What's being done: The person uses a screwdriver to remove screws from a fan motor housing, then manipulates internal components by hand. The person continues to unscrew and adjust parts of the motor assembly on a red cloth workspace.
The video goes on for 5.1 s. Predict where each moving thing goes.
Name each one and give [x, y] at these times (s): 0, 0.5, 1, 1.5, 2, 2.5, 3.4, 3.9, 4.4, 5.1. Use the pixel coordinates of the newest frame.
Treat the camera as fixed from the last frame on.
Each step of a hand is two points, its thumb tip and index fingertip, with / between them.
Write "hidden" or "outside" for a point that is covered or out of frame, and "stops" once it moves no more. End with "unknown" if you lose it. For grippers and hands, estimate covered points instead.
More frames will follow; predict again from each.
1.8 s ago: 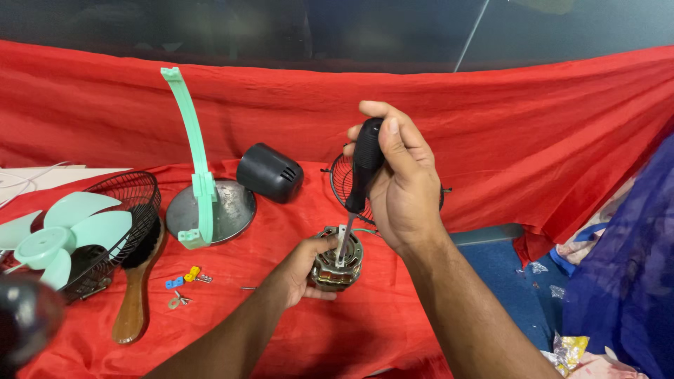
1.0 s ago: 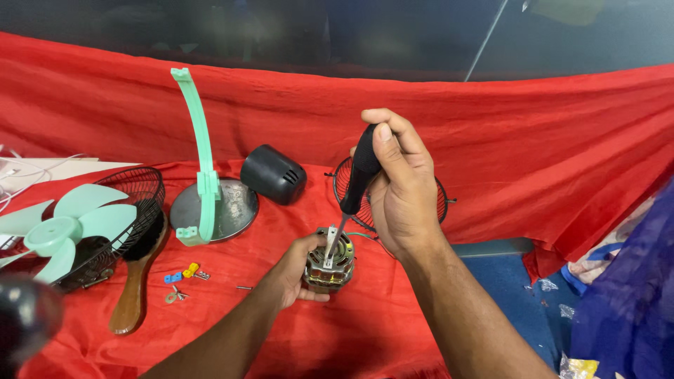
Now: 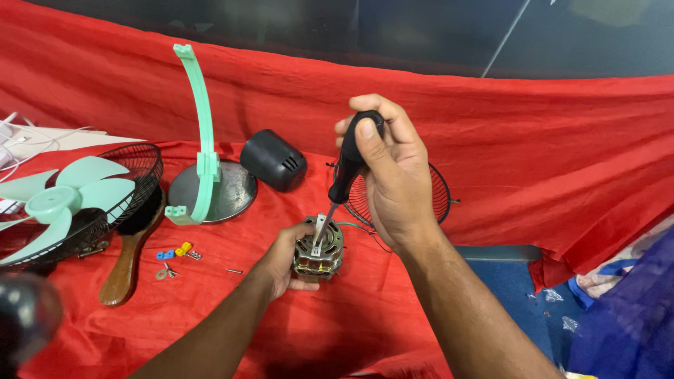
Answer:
right hand: [367, 125]/[357, 104] [376, 115]/[343, 96] [374, 122]/[355, 98] [367, 120]/[356, 106] [368, 119]/[355, 107] [392, 111]/[356, 102] [381, 113]/[355, 98] [370, 110]/[359, 98] [368, 113]/[357, 107] [373, 117]/[360, 102]

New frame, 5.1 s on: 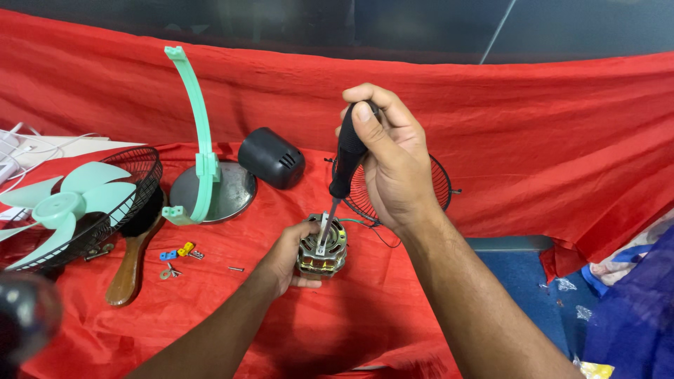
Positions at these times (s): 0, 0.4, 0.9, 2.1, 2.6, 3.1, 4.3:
right hand: [361, 108]/[349, 94] [383, 102]/[347, 90] [372, 112]/[356, 87] [348, 116]/[338, 98] [350, 110]/[340, 95] [386, 97]/[347, 95] [374, 100]/[334, 90]

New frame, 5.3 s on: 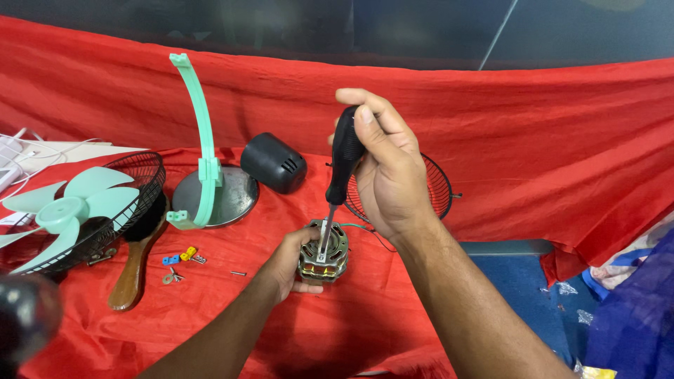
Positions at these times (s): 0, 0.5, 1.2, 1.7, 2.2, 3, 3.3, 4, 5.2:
black-handled screwdriver: [339, 182] [344, 182] [343, 182] [377, 169] [375, 246] [379, 270] [380, 279] stops
right hand: [367, 107]/[341, 93] [352, 116]/[340, 100] [385, 109]/[342, 99] [442, 96]/[392, 91] [366, 199]/[364, 186] [359, 256]/[358, 245] [353, 240]/[351, 234] [323, 218]/[326, 218] [333, 222]/[323, 218]

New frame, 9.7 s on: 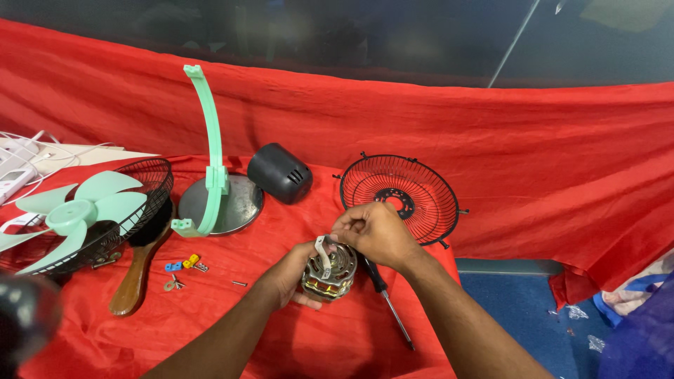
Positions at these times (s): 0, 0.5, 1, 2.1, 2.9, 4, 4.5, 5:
right hand: [334, 237]/[337, 236] [340, 238]/[328, 228] [335, 233]/[331, 230] [343, 237]/[335, 231] [336, 235]/[351, 236] [344, 237]/[350, 237] [345, 238]/[356, 236] [351, 249]/[353, 243]

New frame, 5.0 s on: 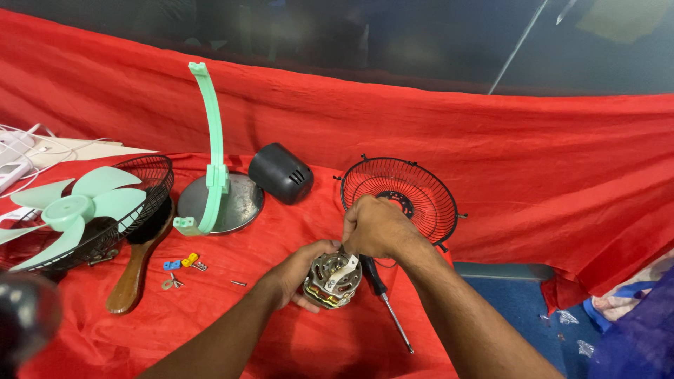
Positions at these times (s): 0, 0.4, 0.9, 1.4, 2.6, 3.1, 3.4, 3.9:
small metal screw: [343, 248] [346, 246] [345, 245] [343, 244] [338, 241] [339, 237] [339, 234] hidden
left hand: [334, 245]/[345, 263] [333, 243]/[346, 260] [331, 239]/[344, 259] [330, 240]/[344, 256] [325, 234]/[340, 259] [335, 236]/[342, 257] stops
right hand: [352, 251]/[353, 244] [345, 235]/[353, 242] [344, 244]/[360, 238] [352, 237]/[356, 239] [341, 249]/[340, 235] [339, 249]/[339, 237] [346, 229]/[347, 233] [342, 236]/[353, 232]

